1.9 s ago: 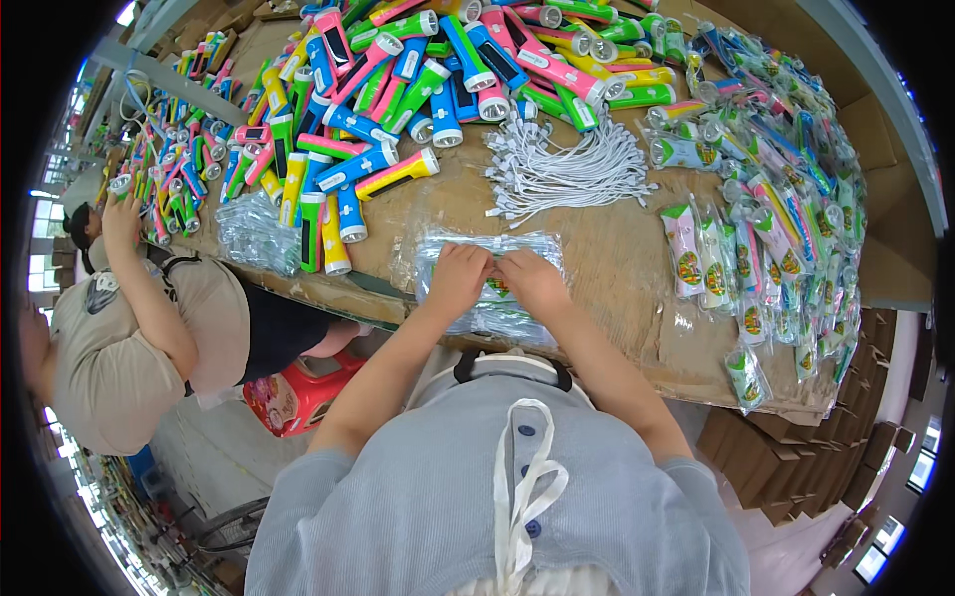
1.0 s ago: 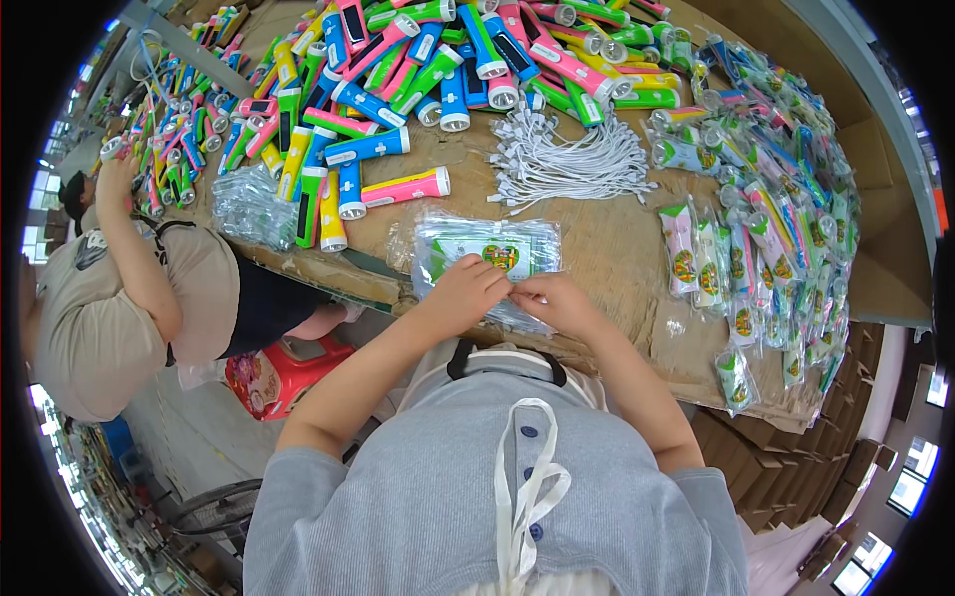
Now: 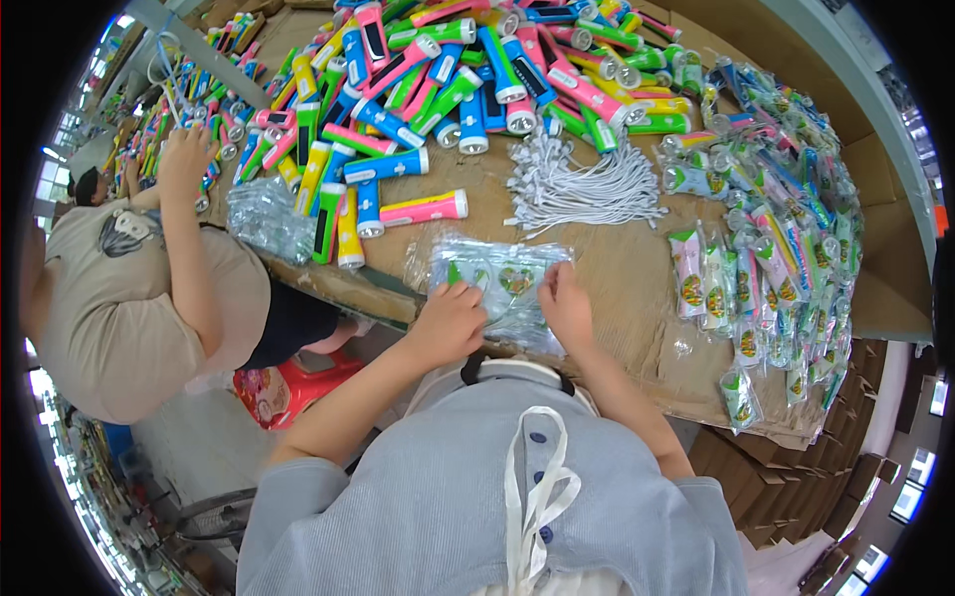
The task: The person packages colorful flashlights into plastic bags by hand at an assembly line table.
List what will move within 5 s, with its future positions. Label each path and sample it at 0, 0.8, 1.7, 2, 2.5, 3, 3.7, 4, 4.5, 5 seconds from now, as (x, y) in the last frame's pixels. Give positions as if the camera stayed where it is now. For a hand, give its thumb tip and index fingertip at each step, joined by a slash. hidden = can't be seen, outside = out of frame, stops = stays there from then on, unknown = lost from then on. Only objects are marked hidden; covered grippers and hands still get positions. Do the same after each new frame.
pink and yellow flashlight: (422, 209) (422, 209) (422, 209) (422, 209) (428, 235) (473, 292) (494, 304) (508, 303) (487, 284) (752, 227)
clear printed plastic bag: (500, 286) (498, 293) (484, 288) (490, 282) (488, 293) (504, 276) (505, 288) (511, 294) (507, 301) (752, 227)
short white cable: hidden (590, 213) (477, 297) hidden hidden hidden hidden hidden hidden hidden
left hand: (479, 336)/(472, 327) (457, 309)/(457, 292) (438, 268)/(439, 266) (458, 271)/(456, 265) (456, 289)/(456, 288) (469, 267)/(468, 271) (467, 268)/(464, 267) (480, 276)/(474, 263) (521, 317)/(523, 309) (455, 303)/(453, 281)
right hand: (547, 289)/(550, 276) (596, 206)/(603, 195) (500, 329)/(501, 322) (500, 347)/(504, 334) (467, 249)/(462, 218) (484, 302)/(487, 257) (512, 318)/(501, 290) (545, 321)/(542, 309) (540, 312)/(555, 302) (749, 283)/(763, 279)

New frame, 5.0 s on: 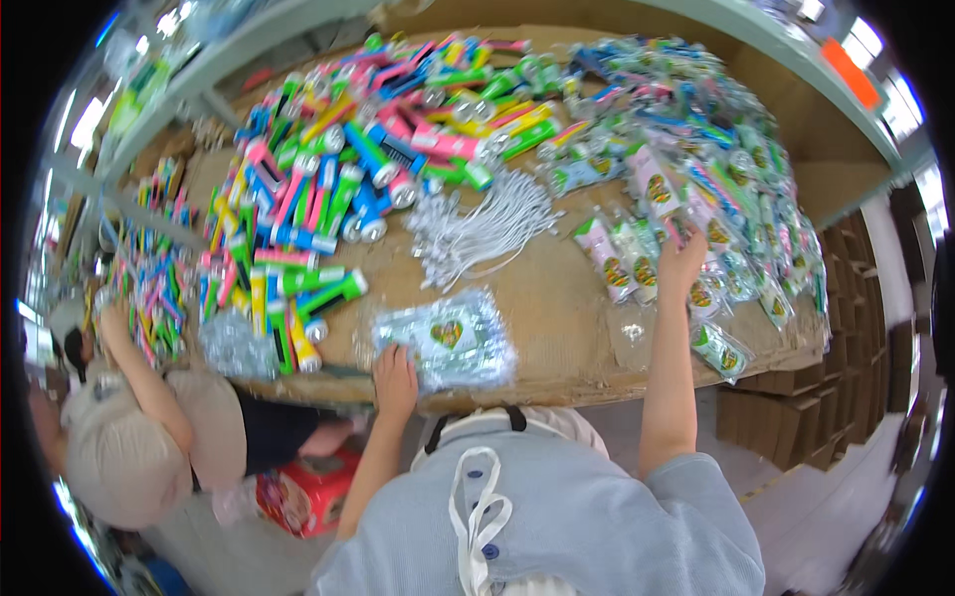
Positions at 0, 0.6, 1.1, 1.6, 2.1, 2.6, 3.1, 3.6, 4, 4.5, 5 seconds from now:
blue and green flashlight: hidden hidden hidden (349, 268) (349, 268) (349, 268) (349, 268) (349, 268) (349, 268) (363, 265) (412, 348)
short white cable: hidden hidden hidden hidden hidden hidden (500, 251) (440, 355) (413, 340) hidden hidden
left hand: (412, 365)/(403, 345) (433, 324)/(429, 312) (429, 328)/(428, 323) (435, 342)/(439, 332) (437, 333)/(435, 326) (427, 369)/(413, 355) (407, 351)/(399, 350) (404, 338)/(402, 347) (398, 350)/(393, 352) (400, 354)/(398, 351) (390, 345)/(390, 345)
right hand: (674, 235)/(686, 225) (454, 321)/(450, 307) (497, 313)/(497, 306) (451, 334)/(455, 330) (447, 323)/(451, 318) (518, 261)/(519, 250) (509, 252)/(511, 246) (434, 356)/(445, 358) (423, 333)/(425, 337) (387, 269)/(372, 242) (437, 364)/(408, 329)

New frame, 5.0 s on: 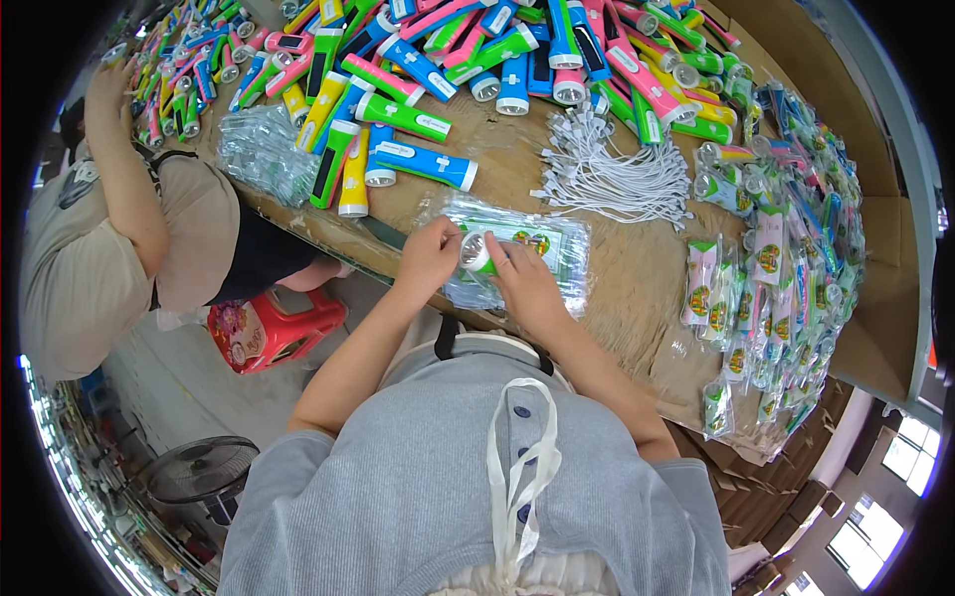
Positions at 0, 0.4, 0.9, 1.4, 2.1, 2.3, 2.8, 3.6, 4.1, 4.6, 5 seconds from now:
blue and green flashlight: (485, 255) (489, 256) (520, 262) (744, 284) hidden hidden hidden hidden hidden hidden hidden
clear printed plastic bag: (510, 250) (498, 252) (539, 261) (737, 278) hidden hidden hidden hidden hidden hidden hidden
clear printed plastic bag: hidden hidden hidden (529, 247) (519, 244) (514, 242) (524, 244) (524, 244) (518, 253) (513, 252) (505, 256)
short white cable: hidden hidden hidden hidden hidden hidden hidden hidden hidden (633, 145) (479, 260)
left hand: (458, 237)/(457, 236) (425, 231)/(427, 217) (516, 271)/(518, 253) (499, 233)/(498, 225) (499, 233)/(506, 216) (502, 228)/(510, 211) (512, 231)/(508, 226) (515, 236)/(518, 234) (493, 303)/(488, 300) (477, 243)/(469, 218) (476, 223)/(471, 223)
right hand: (500, 283)/(494, 234) (535, 282)/(532, 260) (544, 288)/(547, 270) (795, 297)/(798, 305) (530, 234)/(533, 219) (522, 234)/(528, 219) (561, 243)/(566, 237) (531, 231)/(534, 223) (566, 199)/(571, 188) (643, 156)/(646, 152) (493, 245)/(499, 250)

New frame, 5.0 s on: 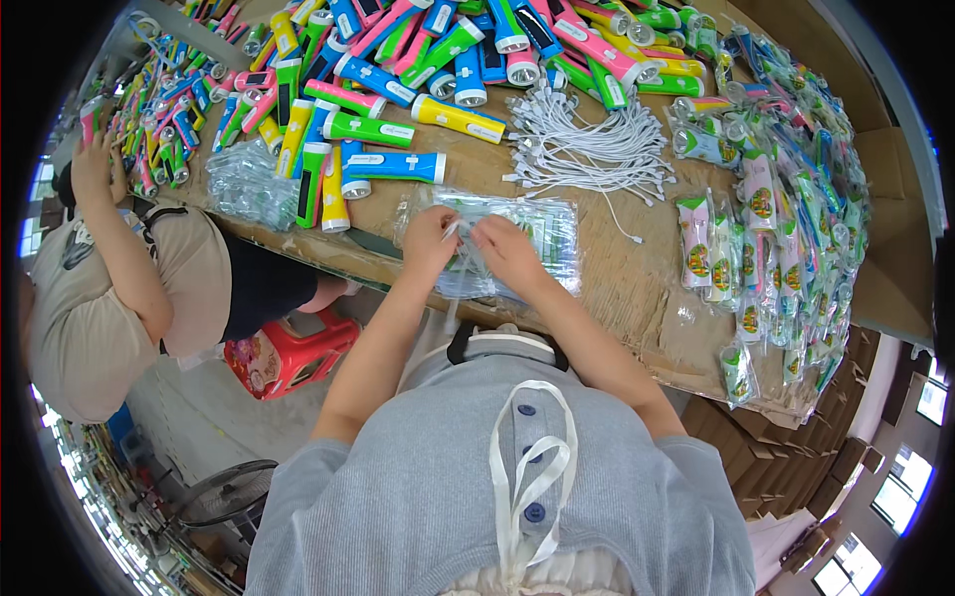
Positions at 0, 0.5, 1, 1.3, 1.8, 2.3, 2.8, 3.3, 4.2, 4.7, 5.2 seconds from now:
blue and green flashlight: (394, 167) (394, 167) (390, 167) (454, 157) (472, 237) (491, 240) (516, 254) (528, 257) (569, 265) (851, 218) hidden
clear printed plastic bag: (489, 246) (484, 246) (480, 243) (481, 252) (493, 238) (499, 243) (518, 252) (529, 258) (572, 265) (848, 215) hidden
short white cable: (463, 253) (493, 250) hidden hidden hidden hidden hidden hidden hidden hidden hidden
left hand: (458, 219)/(454, 219) (455, 232)/(452, 223) (444, 242)/(441, 232) (446, 247)/(448, 239) (454, 231)/(455, 234) (435, 213)/(416, 221) (470, 234)/(452, 239) (514, 247)/(511, 232) (462, 237)/(467, 227) (477, 213)/(479, 203) (503, 248)/(497, 245)
right hand: (474, 237)/(481, 241) (511, 265)/(515, 258) (440, 191)/(419, 154) (467, 115)/(459, 114) (478, 264)/(474, 209) (544, 251)/(546, 242) (574, 293)/(563, 281) (549, 282)/(554, 273) (619, 263)/(621, 264) (822, 230)/(829, 233) (515, 256)/(516, 244)

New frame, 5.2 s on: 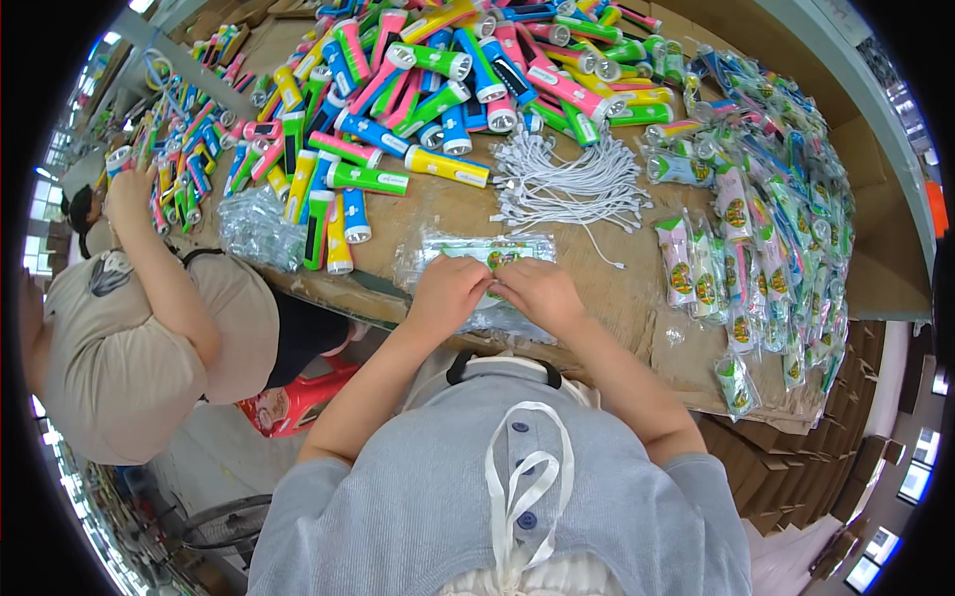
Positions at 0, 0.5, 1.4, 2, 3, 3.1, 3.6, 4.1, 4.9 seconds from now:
yellow and blue flashlight: (446, 167) (446, 167) (446, 167) (446, 167) (446, 167) (446, 167) (437, 165) (486, 181) (467, 292)
clear printed plastic bag: (492, 268) (493, 272) (490, 275) (491, 275) (488, 272) (488, 273) (477, 270) (471, 280) (472, 286)
short white cable: hidden hidden hidden (560, 196) (472, 280) (486, 284) hidden hidden hidden
left hand: (488, 283)/(483, 281) (488, 310)/(490, 308) (462, 325)/(460, 319) (466, 301)/(466, 274) (473, 270)/(473, 261) (467, 279)/(469, 255) (428, 293)/(419, 266) (423, 283)/(419, 266) (424, 279)/(436, 256)
right hand: (501, 291)/(501, 279) (519, 311)/(514, 301) (529, 270)/(532, 276) (555, 200)/(561, 203) (488, 293)/(490, 289) (502, 309)/(503, 303) (442, 171)/(452, 159) (461, 203)/(475, 169) (498, 317)/(468, 290)

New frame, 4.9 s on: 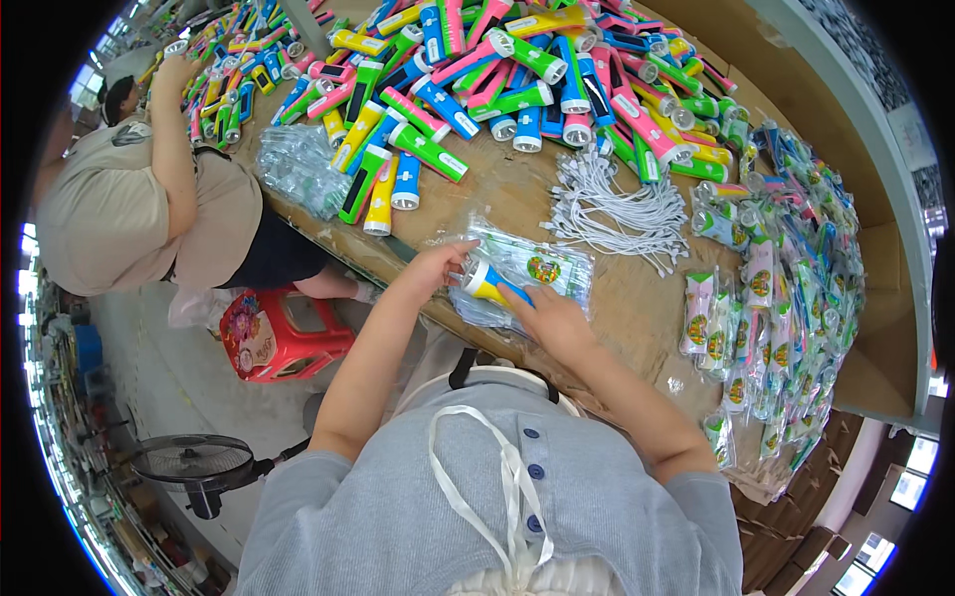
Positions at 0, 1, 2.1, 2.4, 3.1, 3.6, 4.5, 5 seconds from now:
clear printed plastic bag: (504, 283) (544, 285) hidden hidden hidden hidden hidden hidden
left hand: (460, 264)/(476, 244) (572, 319)/(571, 308) (510, 270)/(510, 252) (517, 285)/(515, 267) (541, 289)/(544, 282) (533, 320)/(532, 314) (490, 322)/(490, 316) (504, 303)/(498, 299)
right hand: (525, 320)/(505, 286) (569, 317)/(582, 307) (602, 278)/(605, 265) (548, 253)/(551, 248) (573, 292)/(574, 279) (554, 316)/(548, 315) (587, 268)/(584, 266) (625, 241)/(611, 245)

